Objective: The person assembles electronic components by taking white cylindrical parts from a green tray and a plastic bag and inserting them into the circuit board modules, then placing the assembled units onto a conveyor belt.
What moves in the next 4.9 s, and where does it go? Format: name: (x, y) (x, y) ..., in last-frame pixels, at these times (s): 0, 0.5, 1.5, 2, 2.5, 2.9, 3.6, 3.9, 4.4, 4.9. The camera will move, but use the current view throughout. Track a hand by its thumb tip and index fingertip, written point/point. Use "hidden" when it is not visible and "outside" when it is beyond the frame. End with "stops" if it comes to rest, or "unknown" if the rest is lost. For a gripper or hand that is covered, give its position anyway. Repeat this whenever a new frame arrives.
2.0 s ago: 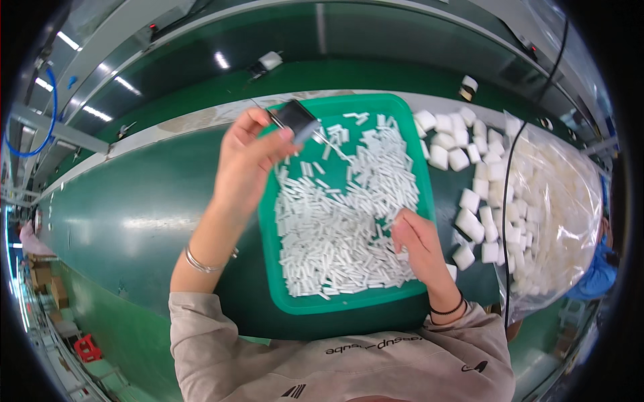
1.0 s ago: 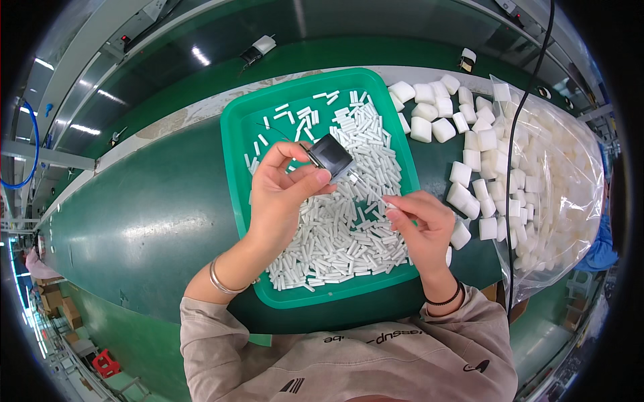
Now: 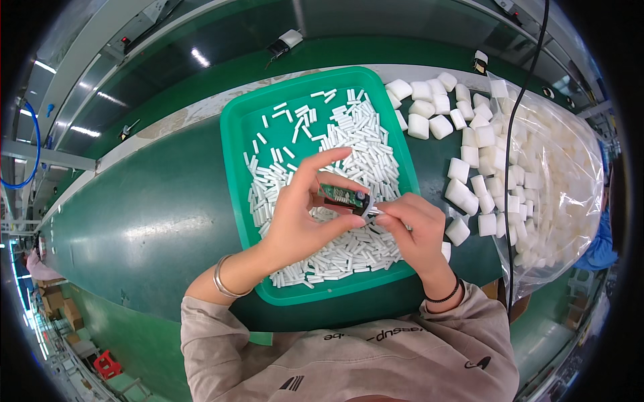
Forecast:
black circuit board module: (345, 199) (334, 197) (323, 187) (335, 201) (338, 211) (352, 202) (143, 116) (151, 114) stops
black circuit board module: (126, 132) (126, 132) (126, 132) (126, 132) (126, 132) (126, 132) (126, 132) (125, 135) (273, 121) (335, 184)
white foam cylinder: hidden hidden (401, 194) (384, 209) (383, 214) (391, 206) (148, 104) (159, 101) stops
left hand: (362, 221)/(349, 149) (359, 224)/(344, 150) (348, 209)/(324, 148) (358, 226)/(341, 154) (358, 232)/(351, 159) (361, 223)/(362, 175) (145, 101)/(111, 117) (211, 92)/(199, 83) (332, 131)/(309, 88) (350, 208)/(341, 169)
right hand: (380, 215)/(381, 206) (378, 229)/(386, 204) (389, 214)/(396, 180) (380, 218)/(401, 189) (369, 240)/(404, 218) (388, 218)/(393, 196) (368, 239)/(367, 221) (373, 227)/(367, 216) (399, 203)/(402, 200) (402, 209)/(409, 197)

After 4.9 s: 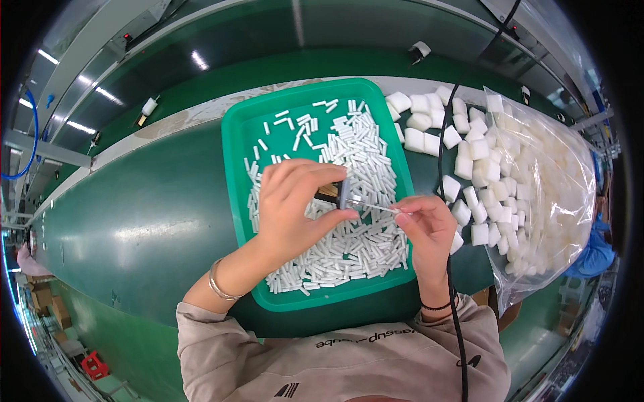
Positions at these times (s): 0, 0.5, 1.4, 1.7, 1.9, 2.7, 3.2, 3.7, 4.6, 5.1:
black circuit board module: (333, 192) (343, 206) (358, 214) (294, 189) (295, 202) (267, 216) (276, 239) (283, 240) (250, 155) (153, 109)
black circuit board module: (96, 139) (96, 139) (96, 139) (96, 139) (96, 139) (96, 139) (96, 139) (96, 139) (96, 139) (140, 100)
white foam cylinder: hidden hidden hidden hidden hidden (405, 172) (372, 203) (363, 219) (295, 147) (195, 78)
thin white tube: (393, 211) (383, 210) (377, 223) hidden hidden hidden hidden hidden hidden hidden
left hand: (348, 216)/(341, 178) (345, 217)/(345, 194) (357, 236)/(375, 193) (339, 199)/(330, 146) (351, 186)/(334, 141) (346, 184)/(336, 154) (351, 199)/(347, 174) (361, 208)/(362, 183) (327, 159)/(323, 139) (170, 88)/(158, 83)
right hand: (398, 218)/(405, 206) (391, 216)/(397, 208) (388, 232)/(389, 218) (503, 209)/(494, 182) (488, 139)/(489, 131) (414, 164)/(417, 137) (386, 190)/(391, 171) (393, 195)/(416, 171) (365, 219)/(399, 166) (353, 240)/(353, 215)

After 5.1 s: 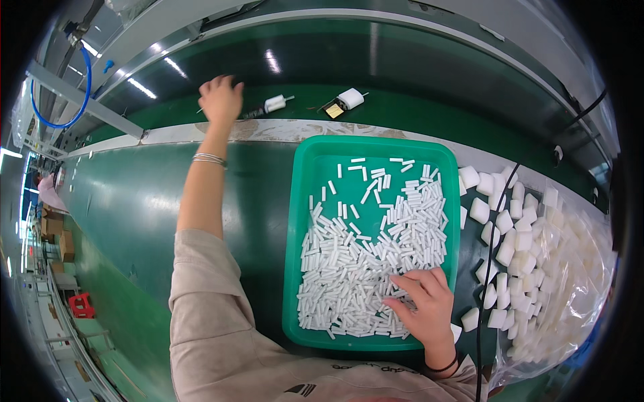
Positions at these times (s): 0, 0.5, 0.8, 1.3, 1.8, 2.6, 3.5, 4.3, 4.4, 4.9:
black circuit board module: (210, 96) (294, 68) (254, 80) (407, 223) (411, 275) (391, 283) (385, 291) (388, 288) (382, 294) (382, 301)
white foam cylinder: hidden hidden hidden hidden (488, 280) (488, 280) (488, 280) (483, 270) (469, 275) (414, 302)
thin white tube: hidden hidden hidden hidden (419, 283) (398, 295) (407, 298) (416, 274) (419, 281) hidden
left hand: (243, 87)/(231, 77) (289, 79)/(290, 82) (255, 86)/(248, 90) (368, 189)/(374, 162) (386, 268)/(392, 244) (378, 293)/(386, 240) (387, 308)/(396, 283) (384, 282)/(390, 261) (383, 289)/(390, 266) (385, 308)/(395, 284)
right hand: (391, 301)/(400, 280) (395, 296)/(403, 279) (401, 294)/(407, 282) (393, 307)/(396, 297) (426, 284)/(431, 277) (403, 301)/(408, 281) (414, 301)/(423, 294) (478, 275)/(493, 262) (459, 281)/(479, 264) (410, 302)/(422, 287)

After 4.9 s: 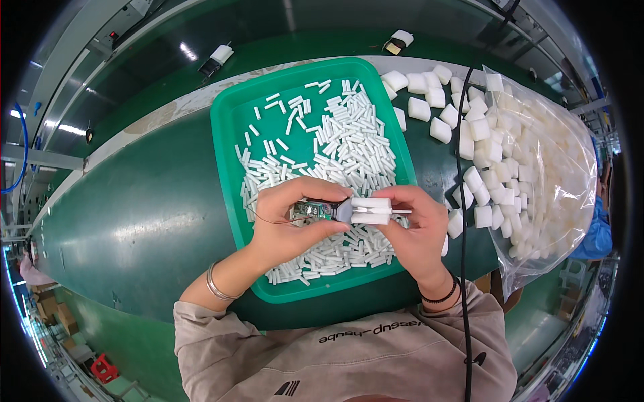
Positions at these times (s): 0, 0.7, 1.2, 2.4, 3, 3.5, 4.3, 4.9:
black circuit board module: (322, 210) (327, 218) (209, 122) (117, 113) stops
black circuit board module: (90, 135) (90, 135) (90, 135) hidden (74, 123) (258, 146) (335, 190) (352, 205)
white foam cylinder: (371, 211) (372, 221) (235, 98) (118, 105) stops
thin white tube: hidden hidden hidden hidden hidden hidden (384, 198) (367, 213)
left hand: (344, 229)/(342, 197) (350, 235)/(352, 208) (235, 120)/(226, 108) (100, 114)/(109, 112) (82, 126)/(73, 123) (297, 147)/(295, 124) (339, 207)/(336, 177) (346, 225)/(344, 192)
right hand: (371, 217)/(376, 195) (370, 227)/(387, 210) (514, 303)/(443, 147) (449, 97)/(356, 56) (367, 220)/(350, 197) (357, 223)/(357, 214) (385, 204)/(421, 152) (375, 216)/(386, 194)

